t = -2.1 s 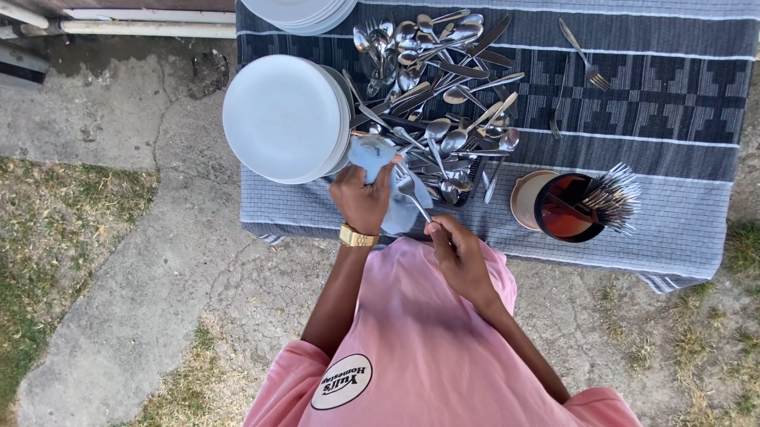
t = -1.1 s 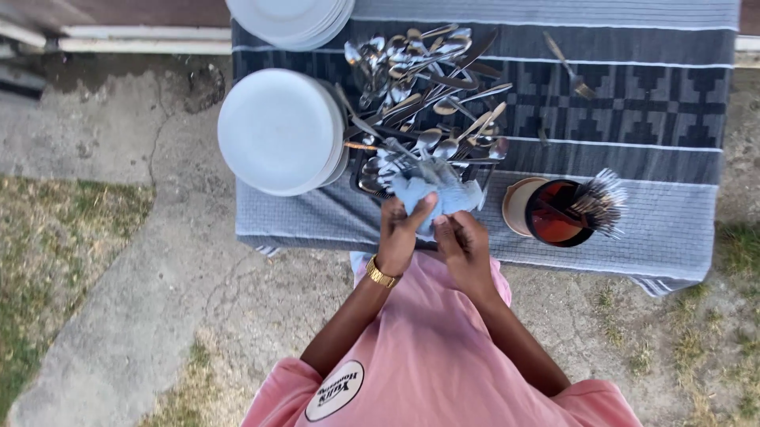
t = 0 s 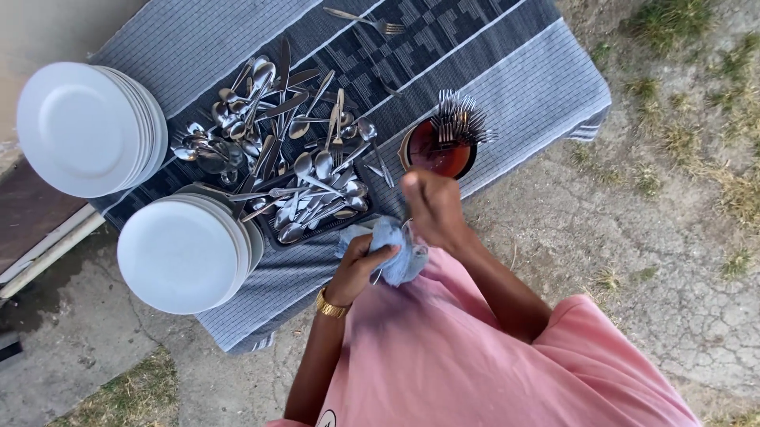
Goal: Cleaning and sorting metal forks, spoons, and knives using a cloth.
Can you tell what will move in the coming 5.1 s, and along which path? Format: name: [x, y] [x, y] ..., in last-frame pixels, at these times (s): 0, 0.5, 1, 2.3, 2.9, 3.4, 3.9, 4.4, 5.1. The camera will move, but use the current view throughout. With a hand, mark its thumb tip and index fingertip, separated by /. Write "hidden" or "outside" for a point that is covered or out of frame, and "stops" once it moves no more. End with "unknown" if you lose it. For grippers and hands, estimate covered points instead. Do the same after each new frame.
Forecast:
light blue cloth: [392, 249] [383, 212] [380, 232] [346, 224] [247, 275] [261, 235] [276, 234] [272, 234] [278, 228]
metal fork: [395, 244] [415, 194] [500, 126] hidden hidden hidden hidden hidden hidden
metal table knife: [281, 151] [281, 151] [281, 151] [281, 151] [281, 151] [281, 151] [281, 151] [275, 147] [277, 82]
left hand: [394, 245]/[400, 248] [397, 232]/[390, 230] [384, 236]/[381, 242] [325, 224]/[332, 231] [203, 286]/[204, 276] [260, 239]/[269, 238] [275, 242]/[285, 242] [263, 241]/[274, 242] [272, 234]/[293, 245]
right hand: [408, 180]/[413, 204] [416, 152]/[416, 177] [558, 105]/[542, 113] [458, 124]/[455, 107] [433, 141]/[436, 141] [322, 189]/[316, 187] [299, 188]/[286, 178] [278, 167]/[276, 163] [272, 109]/[276, 114]

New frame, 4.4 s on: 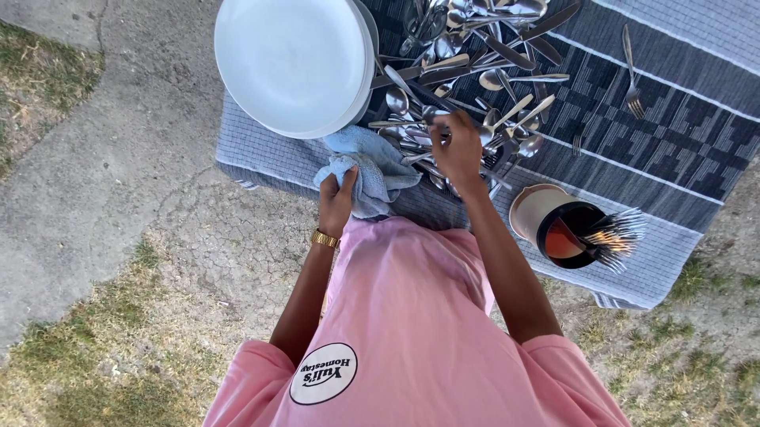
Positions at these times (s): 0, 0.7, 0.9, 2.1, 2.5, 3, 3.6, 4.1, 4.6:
light blue cloth: [366, 170] [371, 168] [377, 168] [375, 180] [376, 172] [393, 169] [420, 205] [465, 255] [422, 222]
metal table knife: [437, 102] [510, 66] [439, 128] [416, 205] [436, 201] [420, 203] [447, 182] [572, 267] [659, 241]
left hand: [354, 168]/[358, 176] [364, 169]/[365, 191] [384, 166]/[392, 183] [396, 164]/[393, 174] [384, 158]/[384, 175] [403, 154]/[400, 174] [448, 216]/[447, 214] [505, 289]/[504, 282] [410, 213]/[412, 218]
right hand: [433, 127]/[435, 123] [497, 91]/[490, 95] [447, 147]/[437, 155] [425, 224]/[426, 225] [441, 217]/[428, 229] [433, 220]/[423, 241] [468, 246]/[480, 229] [654, 269]/[627, 273] [739, 246]/[707, 252]

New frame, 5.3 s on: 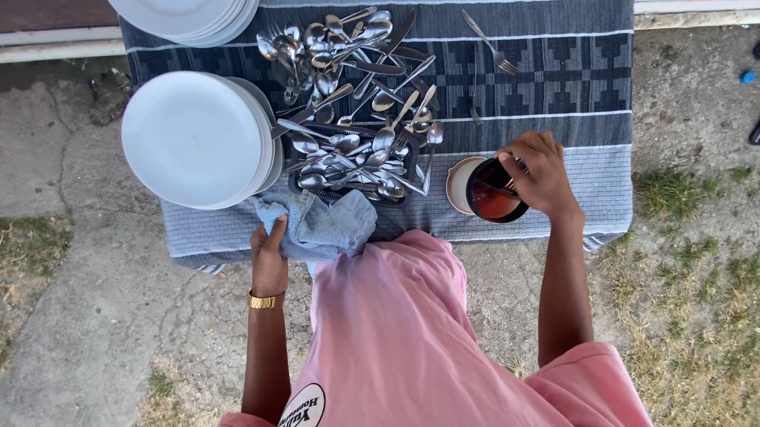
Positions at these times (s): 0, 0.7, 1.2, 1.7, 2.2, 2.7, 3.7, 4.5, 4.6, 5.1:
light blue cloth: [321, 225] [259, 235] [271, 228] [291, 197] [304, 197] [321, 205] [333, 186] [373, 231] [380, 234] [388, 236]
metal table knife: [313, 109] [313, 109] [313, 109] [315, 159] [337, 215] [340, 206] [345, 228] [393, 240] [403, 244] [416, 263]
left hand: [283, 221]/[289, 221] [237, 244]/[245, 244] [266, 237]/[275, 236] [313, 181]/[325, 201] [311, 167]/[312, 194] [339, 195]/[345, 214] [319, 174]/[323, 184] [385, 248]/[390, 240] [404, 256]/[410, 249] [426, 257]/[429, 253]
right hand: [504, 158]/[502, 159] [341, 151]/[339, 144] [340, 114]/[333, 111] [351, 182]/[348, 182] [363, 240]/[362, 231] [364, 211]/[370, 237] [362, 233]/[367, 264] [420, 239]/[421, 222] [432, 228]/[430, 230] [453, 226]/[445, 223]

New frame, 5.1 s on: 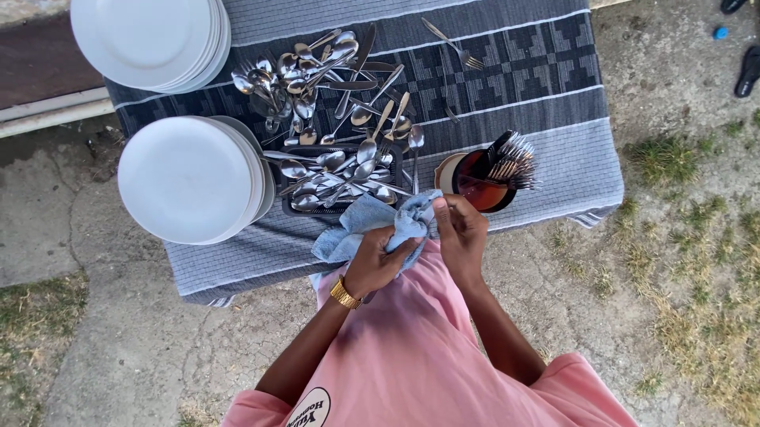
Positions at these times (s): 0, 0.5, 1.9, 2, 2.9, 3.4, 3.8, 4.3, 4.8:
light blue cloth: [378, 225] [377, 228] [355, 228] [352, 231] [290, 252] [286, 243] [305, 231] [298, 214] [312, 207]
metal table knife: [406, 243] [405, 258] [494, 146] hidden hidden hidden hidden hidden hidden
metal table knife: [361, 57] [361, 57] [361, 57] [361, 57] [361, 57] [363, 67] [376, 71] [341, 119] [314, 206]
left hand: [418, 239]/[421, 236] [426, 244]/[415, 253] [340, 223]/[343, 236] [334, 224]/[338, 238] [252, 251]/[264, 255] [261, 252]/[274, 257] [288, 227]/[296, 246] [287, 205]/[297, 230] [316, 209]/[324, 217]
right hand: [438, 204]/[430, 204] [445, 193]/[438, 198] [515, 127]/[510, 131] [505, 137]/[501, 139] [345, 159]/[342, 152] [350, 78]/[355, 82] [368, 84]/[378, 89] [340, 137]/[335, 148] [332, 219]/[333, 231]

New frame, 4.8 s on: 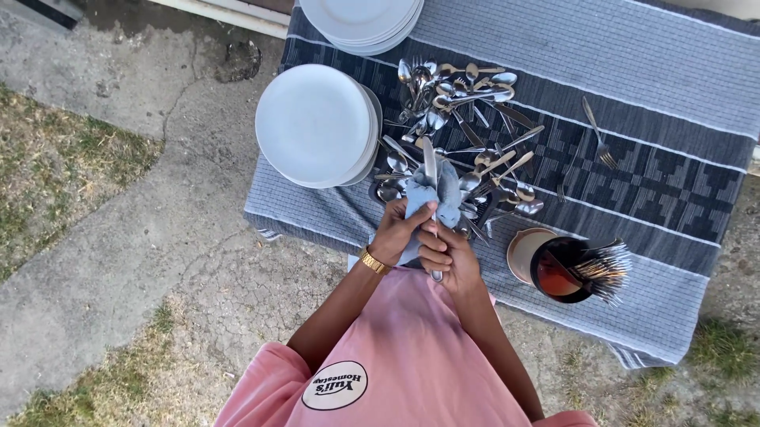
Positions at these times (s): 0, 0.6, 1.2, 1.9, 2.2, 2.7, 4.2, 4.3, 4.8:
light blue cloth: [430, 202] [435, 214] [424, 204] [428, 252] [448, 262] [459, 270] [445, 254] [443, 255] [442, 264]
metal table knife: [432, 202] [446, 216] [433, 241] [473, 237] [493, 261] [545, 275] [598, 239] hidden hidden
left hand: [432, 205]/[434, 216] [444, 204]/[445, 218] [397, 167]/[402, 172] [464, 254]/[466, 253] [489, 285]/[470, 289] [495, 297]/[481, 293] [454, 256]/[448, 261] [454, 256]/[447, 260] [438, 262]/[450, 262]
right hand: [439, 220]/[436, 231] [454, 228]/[453, 247] [445, 246]/[442, 269] [499, 244]/[492, 240] [527, 246]/[512, 256] [598, 252]/[576, 254] [621, 232]/[629, 226] [626, 235]/[637, 229] [471, 251]/[461, 236]

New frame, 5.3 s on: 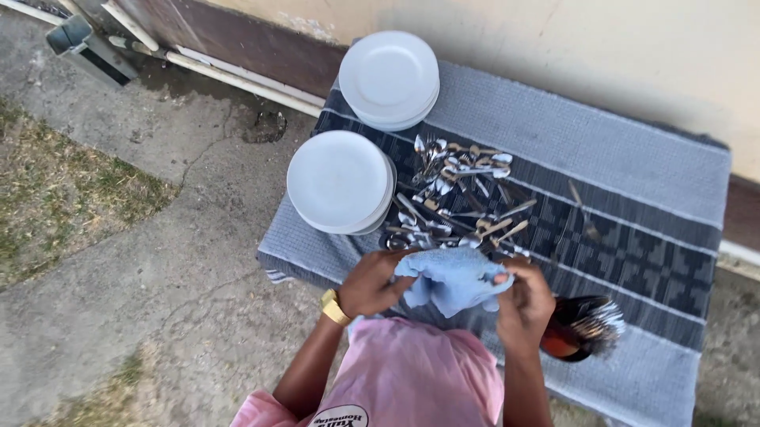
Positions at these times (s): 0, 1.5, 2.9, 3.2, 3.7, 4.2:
light blue cloth: [451, 278] [392, 241] [424, 237] [445, 266] [437, 254] [450, 258]
metal table knife: hidden [466, 195] [443, 244] [466, 226] hidden hidden
left hand: [408, 272]/[416, 246] [340, 245]/[366, 240] [430, 257]/[432, 232] [447, 255]/[454, 254] [430, 209]/[440, 215] [439, 221]/[450, 227]
right hand: [490, 277]/[494, 268] [474, 214]/[480, 210] [437, 241]/[437, 239] [472, 238]/[475, 222] [446, 298]/[443, 287] [446, 312]/[467, 290]

